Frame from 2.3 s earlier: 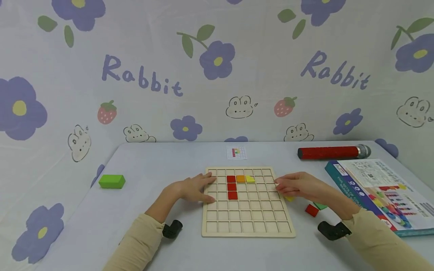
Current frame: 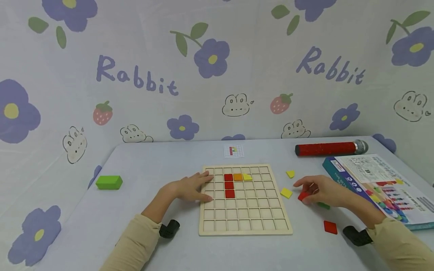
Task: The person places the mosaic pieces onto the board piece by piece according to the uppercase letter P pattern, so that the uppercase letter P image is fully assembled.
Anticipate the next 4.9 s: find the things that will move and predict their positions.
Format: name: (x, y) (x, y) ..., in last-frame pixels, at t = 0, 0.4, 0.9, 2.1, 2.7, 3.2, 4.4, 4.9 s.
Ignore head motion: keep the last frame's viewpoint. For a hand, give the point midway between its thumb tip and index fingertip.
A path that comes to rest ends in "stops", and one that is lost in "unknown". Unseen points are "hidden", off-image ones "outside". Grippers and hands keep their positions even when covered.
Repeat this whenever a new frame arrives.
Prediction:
red square tile: (303, 196) (301, 188) (289, 184) (245, 197) (235, 201) (231, 203) stops
right hand: (293, 189) (294, 183) (284, 179) (245, 189) (236, 192) (233, 193) (246, 186) (274, 182)

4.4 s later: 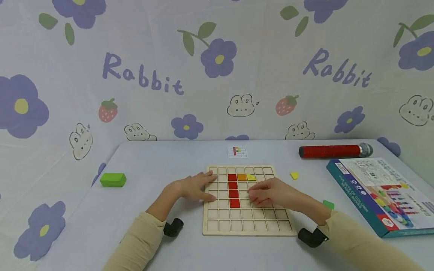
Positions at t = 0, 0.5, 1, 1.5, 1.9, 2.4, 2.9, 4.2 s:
red square tile: (334, 229) (334, 229) (334, 229) (334, 229) (334, 229) (332, 222) (334, 219) (298, 202)
right hand: (250, 187) (279, 183) (298, 193) (313, 205) (320, 212) (320, 212) (320, 209) (293, 194)

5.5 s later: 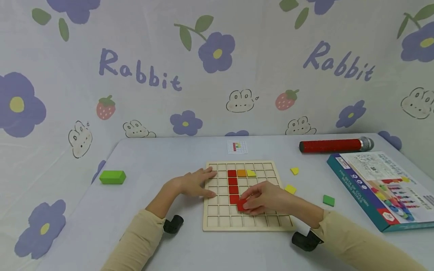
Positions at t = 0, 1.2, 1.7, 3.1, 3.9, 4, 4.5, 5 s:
right hand: (243, 197) (237, 199) (239, 200) (285, 174) (313, 171) (313, 173) (317, 190) (318, 192)

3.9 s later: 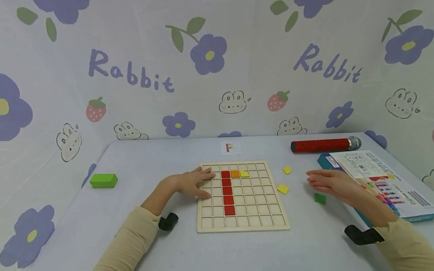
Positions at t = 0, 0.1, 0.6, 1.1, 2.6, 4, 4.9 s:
green square tile: (320, 199) (320, 199) (319, 198) (319, 199) (287, 189) (246, 189) (238, 190)
right hand: (304, 170) (305, 172) (309, 189) (310, 191) (284, 182) (247, 181) (240, 181)

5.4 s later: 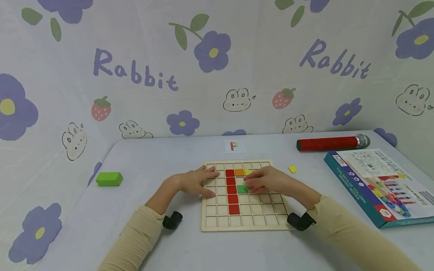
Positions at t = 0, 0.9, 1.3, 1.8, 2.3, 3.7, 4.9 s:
yellow quarter-circle tile: (292, 169) (292, 169) (292, 169) (292, 169) (291, 169) (279, 173) (251, 187)
right hand: (247, 177) (280, 159) (291, 156) (293, 159) (287, 163) (278, 167) (253, 178)

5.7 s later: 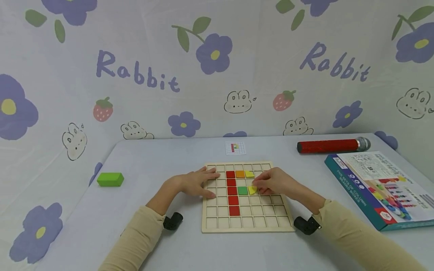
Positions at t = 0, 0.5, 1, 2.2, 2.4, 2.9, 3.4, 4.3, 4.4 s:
yellow square tile: (288, 190) (288, 190) (288, 190) (290, 190) (290, 190) (290, 190) (290, 190) (266, 181) (263, 181)
right hand: (253, 179) (260, 172) (272, 167) (283, 174) (285, 178) (284, 184) (284, 186) (266, 174) (264, 174)

